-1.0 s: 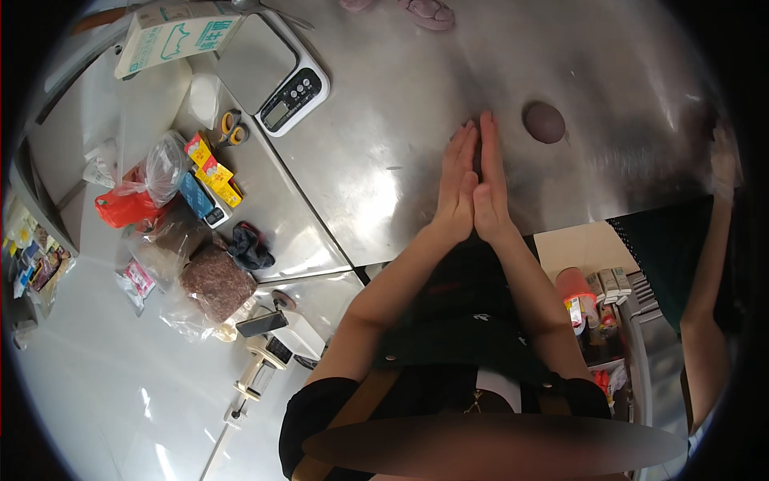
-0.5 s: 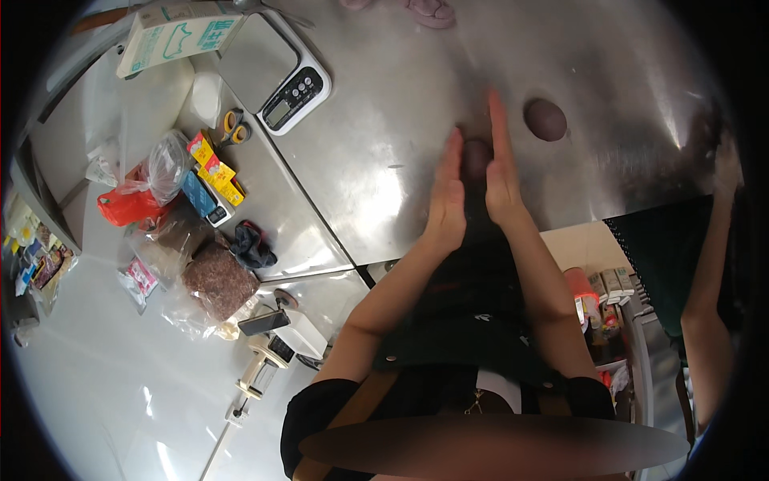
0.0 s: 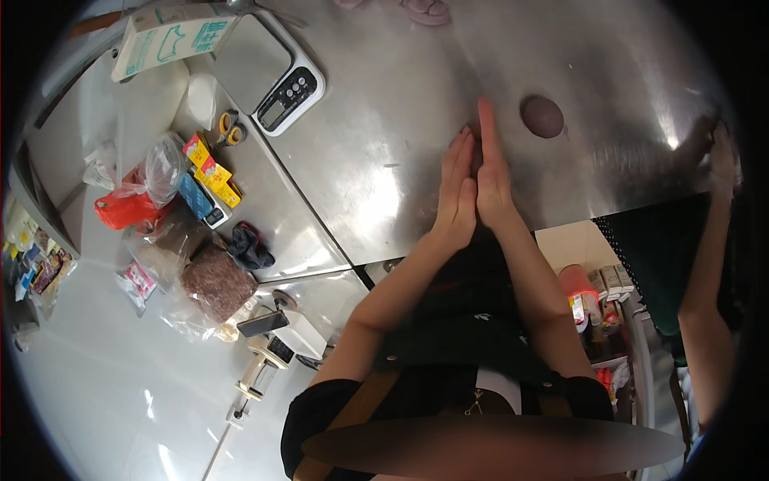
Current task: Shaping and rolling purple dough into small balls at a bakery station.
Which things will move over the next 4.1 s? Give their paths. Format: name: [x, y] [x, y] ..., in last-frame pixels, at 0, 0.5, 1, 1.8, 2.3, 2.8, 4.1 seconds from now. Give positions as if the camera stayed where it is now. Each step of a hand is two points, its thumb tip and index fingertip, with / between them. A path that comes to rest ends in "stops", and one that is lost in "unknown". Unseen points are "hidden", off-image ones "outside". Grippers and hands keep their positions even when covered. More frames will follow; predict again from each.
purple dough ball: [476, 156] [463, 135] [468, 136] [466, 140] [469, 142] [463, 141] [487, 75]
left hand: [462, 173]/[466, 133] [455, 147]/[455, 107] [450, 146]/[451, 110] [451, 147]/[449, 103] [458, 164]/[454, 118] [438, 164]/[420, 115] [486, 79]/[479, 40]
right hand: [492, 166]/[490, 108] [475, 156]/[478, 95] [476, 146]/[483, 87] [491, 159]/[493, 96] [488, 141]/[490, 82] [507, 187]/[524, 133] [499, 186]/[516, 161]

